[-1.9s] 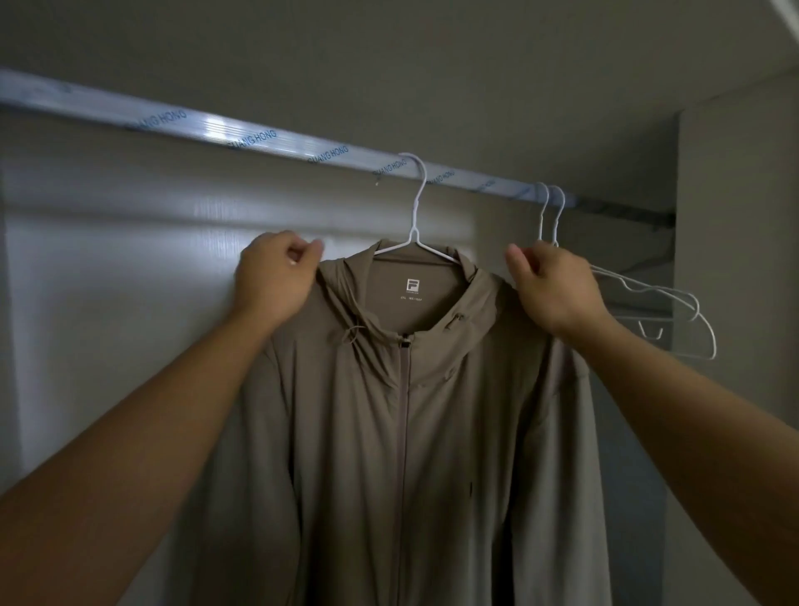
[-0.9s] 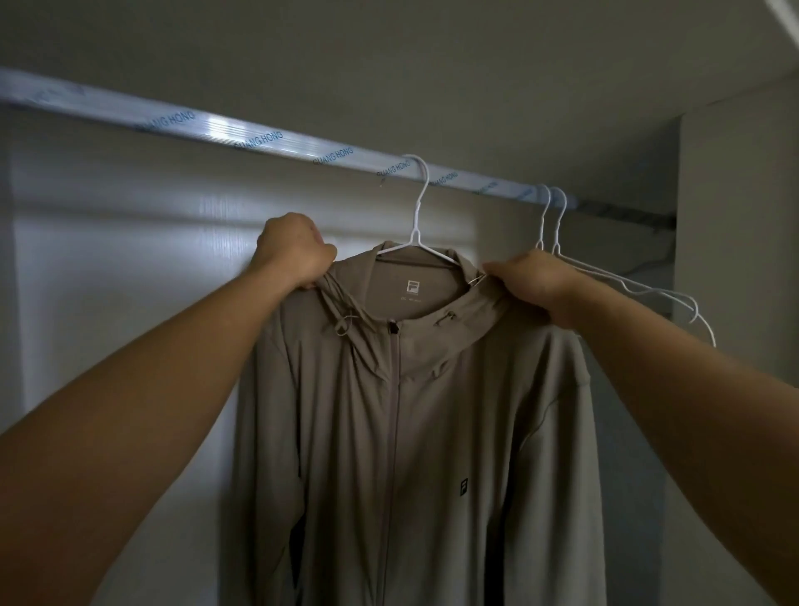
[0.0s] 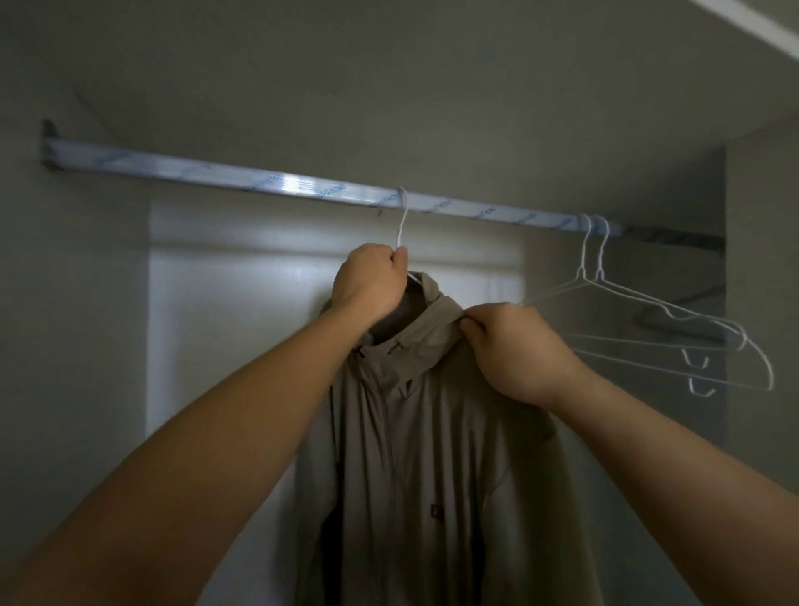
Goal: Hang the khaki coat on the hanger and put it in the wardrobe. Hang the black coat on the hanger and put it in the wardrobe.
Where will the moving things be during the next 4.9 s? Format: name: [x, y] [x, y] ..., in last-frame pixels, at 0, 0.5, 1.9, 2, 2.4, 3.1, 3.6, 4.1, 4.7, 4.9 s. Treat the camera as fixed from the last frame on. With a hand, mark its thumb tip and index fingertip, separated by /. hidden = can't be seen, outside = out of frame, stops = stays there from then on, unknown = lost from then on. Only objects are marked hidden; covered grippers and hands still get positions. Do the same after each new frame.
khaki hooded coat: [424, 456] [265, 477] [348, 391] [348, 391] [348, 391] hidden hidden hidden hidden hidden
white wire hanger: [401, 256] [237, 226] hidden hidden hidden hidden hidden hidden hidden hidden
white wire hanger: [582, 287] [582, 287] [607, 293] [621, 281] [722, 389] hidden hidden hidden hidden hidden
left hand: [398, 243]/[393, 280] [230, 231]/[230, 247] [607, 288]/[617, 282] [620, 281]/[621, 269] [704, 351]/[715, 368] unknown
right hand: [467, 317]/[466, 342] [295, 337]/[293, 357] [731, 329]/[707, 326] [753, 329]/[723, 323] outside unknown

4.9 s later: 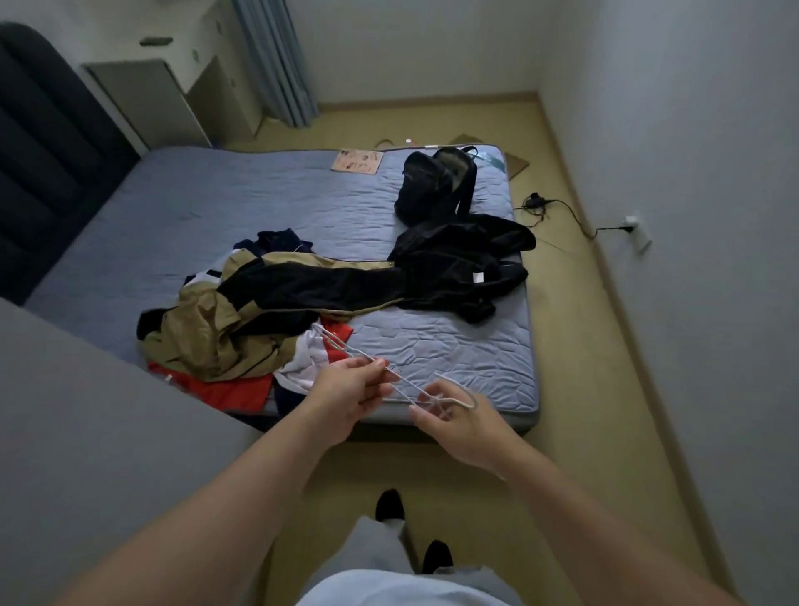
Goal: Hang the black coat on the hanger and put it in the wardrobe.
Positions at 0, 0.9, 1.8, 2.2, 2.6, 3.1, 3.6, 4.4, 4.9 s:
white wire hanger: [418, 396] [508, 215] [507, 239] [505, 224] [495, 193] [480, 226] [423, 212] [437, 218] [426, 271]
black coat with white stripes: [459, 265] [459, 265] [459, 265] [472, 226] [477, 194] [462, 259] [448, 318] [426, 328] [406, 335]
left hand: [384, 362]/[387, 366] [431, 250]/[437, 245] [453, 281]/[452, 288] [471, 246]/[464, 247] [460, 185]/[458, 168] [451, 195]/[485, 162] [367, 251]/[417, 285] [355, 231]/[355, 225] [354, 244]/[334, 247]
right hand: [409, 409]/[420, 405] [497, 218]/[503, 221] [500, 234]/[504, 245] [496, 227]/[505, 229] [486, 206]/[488, 194] [472, 243]/[461, 224] [416, 227]/[403, 220] [432, 243]/[414, 223] [384, 282]/[373, 269]

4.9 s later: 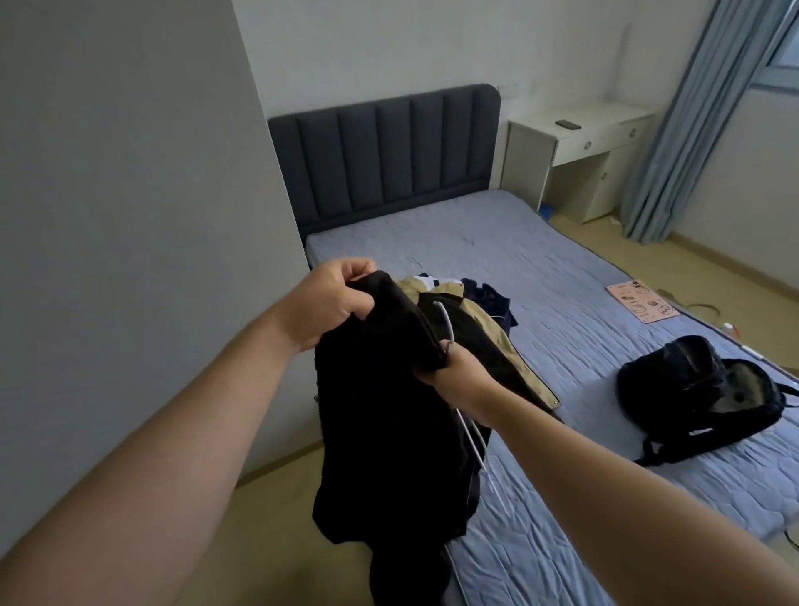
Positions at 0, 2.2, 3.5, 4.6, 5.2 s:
white wire hanger: [457, 406] [556, 272] [485, 231] [497, 271] [470, 286]
black coat with white stripes: [393, 431] [464, 401] [440, 397] [419, 403] [435, 422]
left hand: [363, 314]/[353, 304] [429, 272]/[433, 264] [364, 308]/[380, 301] [401, 262]/[393, 273] [404, 292]/[410, 314]
right hand: [413, 375]/[418, 358] [483, 280]/[518, 263] [448, 258]/[441, 261] [451, 270]/[467, 302] [439, 271]/[449, 298]

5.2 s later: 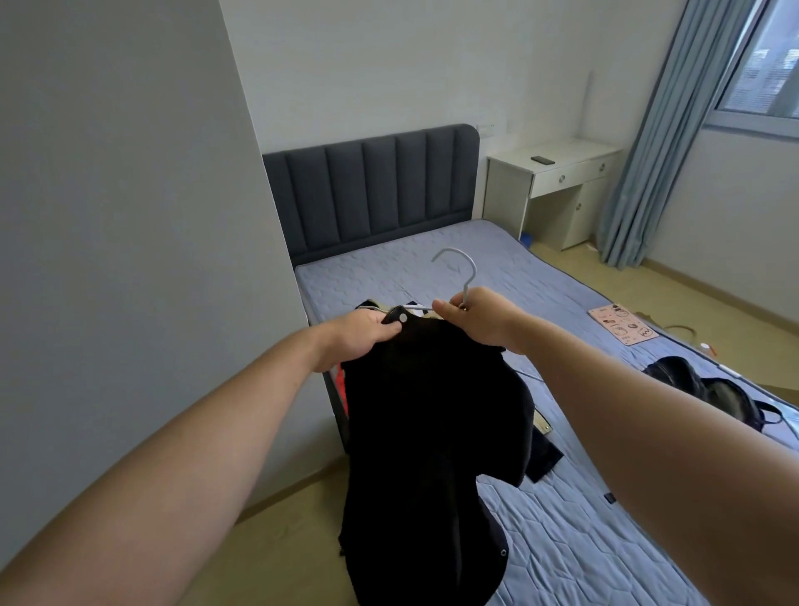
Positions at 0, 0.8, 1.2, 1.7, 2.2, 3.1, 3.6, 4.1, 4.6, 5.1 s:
white wire hanger: [462, 315] [417, 390] [422, 405] [429, 409] [439, 397] [406, 374] [386, 382] [363, 371] [376, 408] [361, 381]
black coat with white stripes: [431, 450] [354, 518] [356, 508] [400, 481] [393, 466] [370, 447] [363, 422] [352, 409] [374, 445] [392, 473]
left hand: [400, 321]/[406, 342] [298, 368]/[300, 370] [329, 357]/[331, 353] [405, 353]/[414, 337] [414, 342]/[400, 357] [407, 332]/[371, 351] [398, 342]/[363, 338] [371, 327]/[337, 325] [392, 388]/[379, 293] [362, 343]/[364, 337]
right hand: [432, 301]/[442, 327] [399, 365]/[407, 382] [405, 386]/[403, 393] [413, 381]/[401, 361] [428, 377]/[431, 357] [422, 372]/[409, 368] [416, 475]/[426, 445] [430, 428]/[432, 428] [388, 317]/[393, 316] [434, 392]/[426, 377]

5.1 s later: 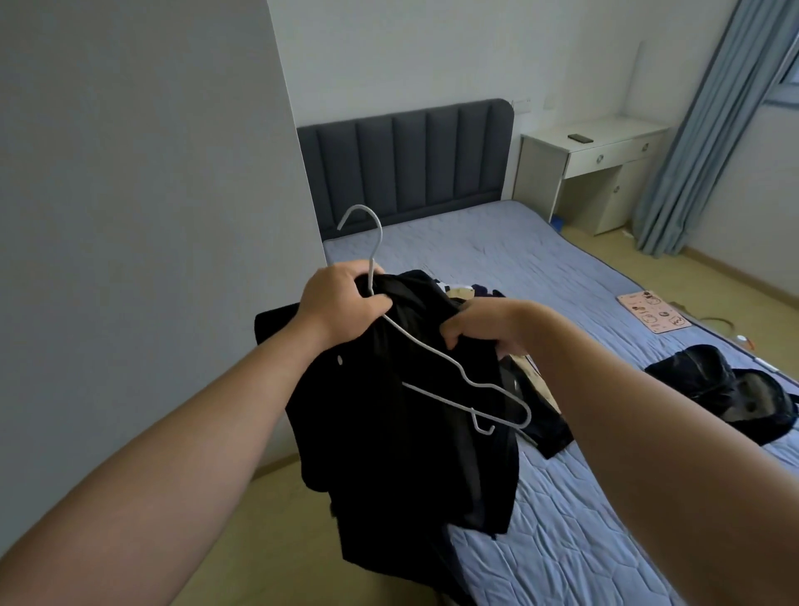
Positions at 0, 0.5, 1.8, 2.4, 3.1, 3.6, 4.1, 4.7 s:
white wire hanger: [381, 331] [336, 332] [119, 558] outside hidden hidden hidden hidden
black coat with white stripes: [406, 419] [358, 383] outside outside hidden hidden hidden hidden
left hand: [383, 296]/[385, 290] [341, 306]/[334, 300] [135, 525]/[42, 541] outside unknown
right hand: [450, 347]/[443, 336] [440, 296]/[442, 293] [176, 468]/[143, 444] outside unknown

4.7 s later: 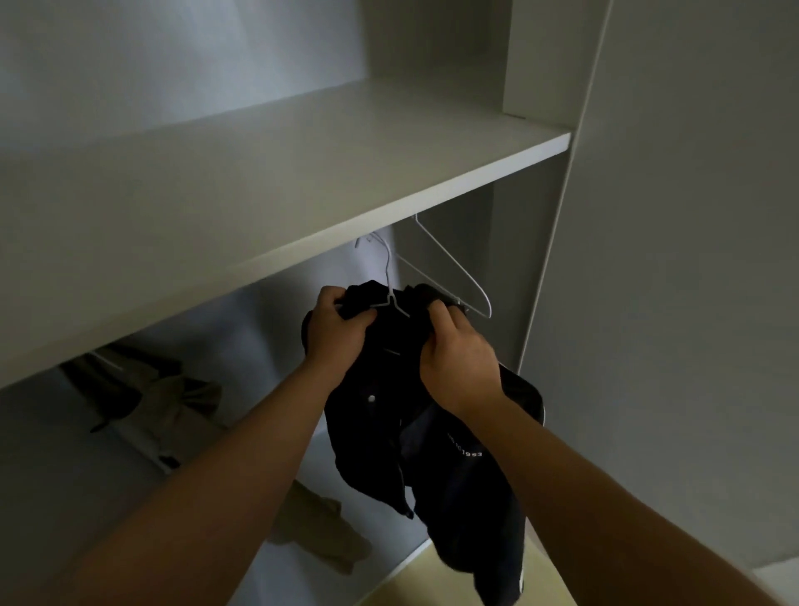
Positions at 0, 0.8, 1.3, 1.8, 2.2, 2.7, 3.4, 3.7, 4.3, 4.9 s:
white wire hanger: [391, 315] [377, 259] [359, 230] [360, 240] [360, 240] [360, 240] [360, 240] [360, 240] hidden hidden
black coat with white stripes: [431, 425] [412, 341] [398, 333] [402, 346] [392, 340] [387, 332] [379, 330] [377, 306] [380, 337] [394, 363]
left hand: [376, 310]/[357, 300] [358, 294]/[340, 278] [352, 283]/[330, 251] [345, 308]/[328, 281] [344, 315]/[332, 302] [346, 334]/[343, 334] [368, 332]/[349, 321] [372, 385]/[363, 375] [364, 439]/[364, 441] [366, 431]/[367, 437]
right hand: [434, 337]/[428, 313] [408, 294]/[401, 275] [388, 260]/[380, 242] [381, 286]/[383, 266] [372, 318]/[401, 300] [378, 309]/[382, 314] [387, 339]/[408, 330] [392, 384]/[402, 377] [400, 443]/[409, 448] [417, 448]/[414, 448]

